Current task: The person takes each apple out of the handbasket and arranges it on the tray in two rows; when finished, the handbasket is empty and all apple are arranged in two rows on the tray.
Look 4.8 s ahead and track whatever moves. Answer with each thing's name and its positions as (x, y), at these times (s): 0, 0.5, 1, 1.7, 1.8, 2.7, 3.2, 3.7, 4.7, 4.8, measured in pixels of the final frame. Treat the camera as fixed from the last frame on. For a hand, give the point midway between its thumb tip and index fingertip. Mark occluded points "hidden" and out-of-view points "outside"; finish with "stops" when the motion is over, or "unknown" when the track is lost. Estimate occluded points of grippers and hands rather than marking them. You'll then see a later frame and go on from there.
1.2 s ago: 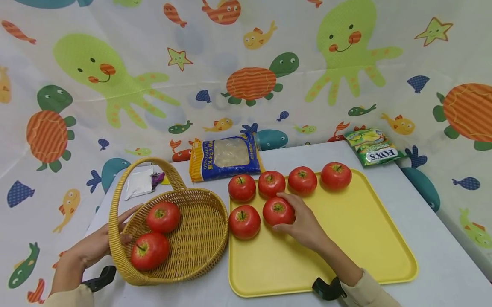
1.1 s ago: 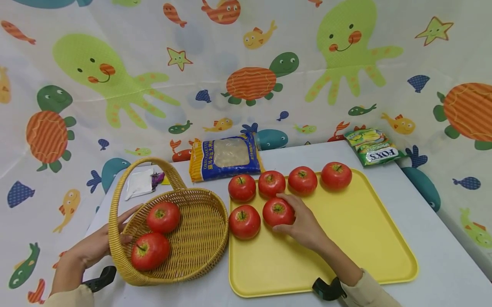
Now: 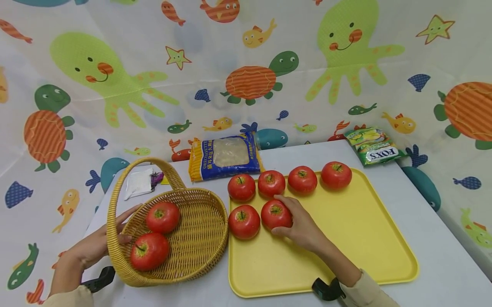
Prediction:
red apple: (149, 252) (149, 252) (149, 252) (149, 252) (146, 253) (160, 260) (184, 247) (179, 240) (269, 198) (284, 195)
right hand: (268, 213) (268, 209) (194, 227) (138, 252) (138, 253) (153, 262) (174, 250) (167, 245) (257, 197) (273, 194)

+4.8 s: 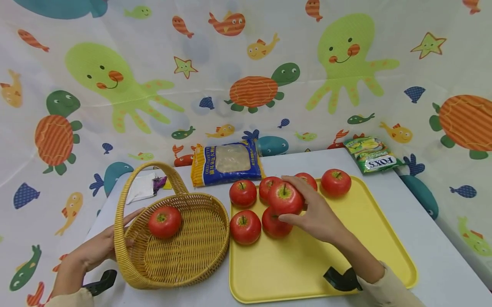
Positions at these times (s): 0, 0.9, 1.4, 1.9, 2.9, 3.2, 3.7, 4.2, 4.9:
red apple: (286, 199) (313, 216) stops
red apple: (165, 222) (165, 222) (165, 222) (165, 222) (165, 222) (165, 222) (162, 224) (162, 224) (171, 232)
right hand: (275, 198) (305, 213) (304, 216) (305, 216) (259, 200) (191, 213) (150, 225) (155, 229) (153, 233)

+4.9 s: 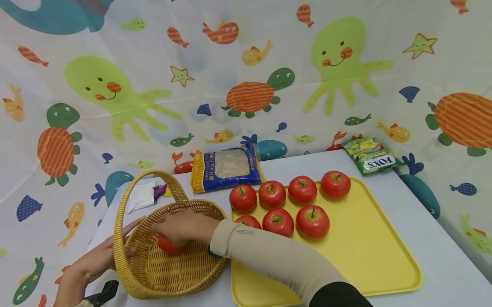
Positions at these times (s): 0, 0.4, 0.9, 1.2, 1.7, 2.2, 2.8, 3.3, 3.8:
red apple: (172, 239) (191, 244) (197, 247) (194, 249) (190, 239) (222, 218) (319, 199) (352, 210) (349, 214)
right hand: (154, 240) (174, 246) (186, 254) (182, 256) (179, 241) (211, 217) (309, 196) (346, 205) (343, 211)

